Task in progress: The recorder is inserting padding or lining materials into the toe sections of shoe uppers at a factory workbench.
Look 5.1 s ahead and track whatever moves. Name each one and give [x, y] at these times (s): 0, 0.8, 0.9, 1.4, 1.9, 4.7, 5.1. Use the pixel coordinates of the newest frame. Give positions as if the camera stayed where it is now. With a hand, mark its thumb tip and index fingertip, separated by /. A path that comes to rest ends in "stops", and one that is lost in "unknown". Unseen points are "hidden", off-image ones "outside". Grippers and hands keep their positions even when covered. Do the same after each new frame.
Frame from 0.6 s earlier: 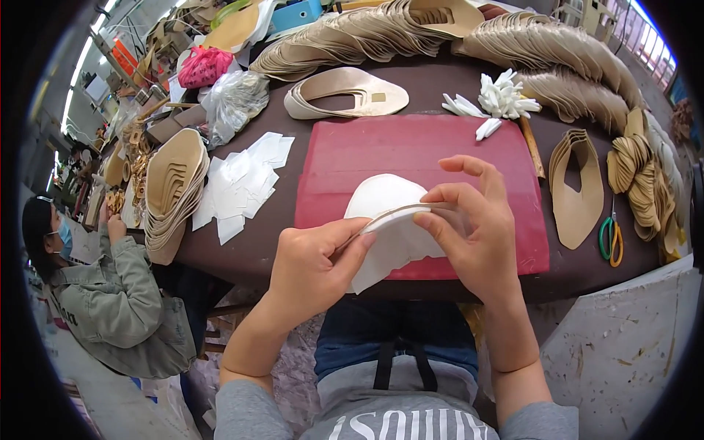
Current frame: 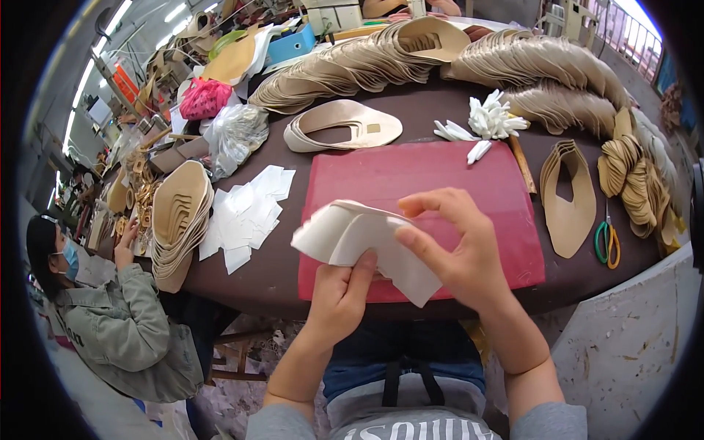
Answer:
white shoe upper: [368, 244] [439, 238] [439, 231] [444, 198] [444, 198] [430, 188] [426, 188]
tan shoe lining piece: [569, 203] [569, 203] [569, 203] [561, 206] [515, 186] [410, 222] [403, 224]
left hand: [367, 255]/[376, 239] [377, 162]/[385, 131] [407, 170]/[413, 131] [477, 258]/[483, 236] [473, 163]/[472, 159] [454, 258]/[448, 228] [458, 249]/[454, 222]
right hand: [406, 230]/[407, 219] [479, 262]/[478, 264] [495, 257]/[495, 257] [558, 248]/[564, 238] [552, 175]/[550, 167] [481, 202]/[478, 193] [481, 204]/[478, 194]

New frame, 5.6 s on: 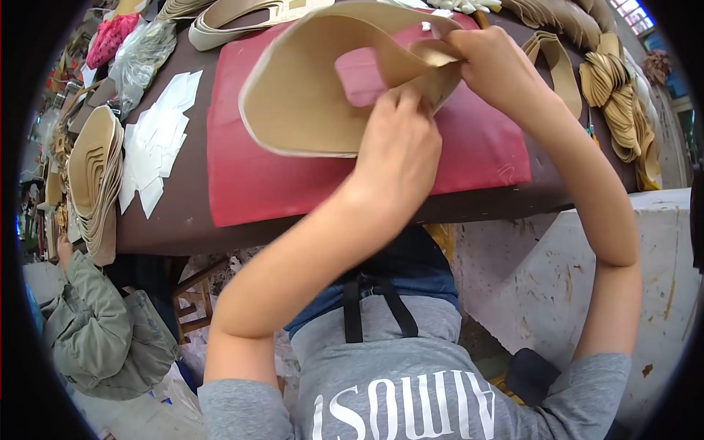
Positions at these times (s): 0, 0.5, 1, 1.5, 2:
white shoe upper: [330, 93] [332, 104] [397, 81] [397, 63] [476, 65]
tan shoe lining piece: [336, 93] [338, 98] [430, 40] [431, 24] [483, 37]
left hand: [426, 141]/[423, 108] [431, 131]/[422, 112] [453, 105]/[445, 83] [468, 89]/[469, 72] [436, 117]/[428, 114]
right hand: [462, 69]/[452, 58] [462, 73]/[461, 60] [483, 63]/[488, 54] [489, 56]/[493, 53] [474, 94]/[487, 98]

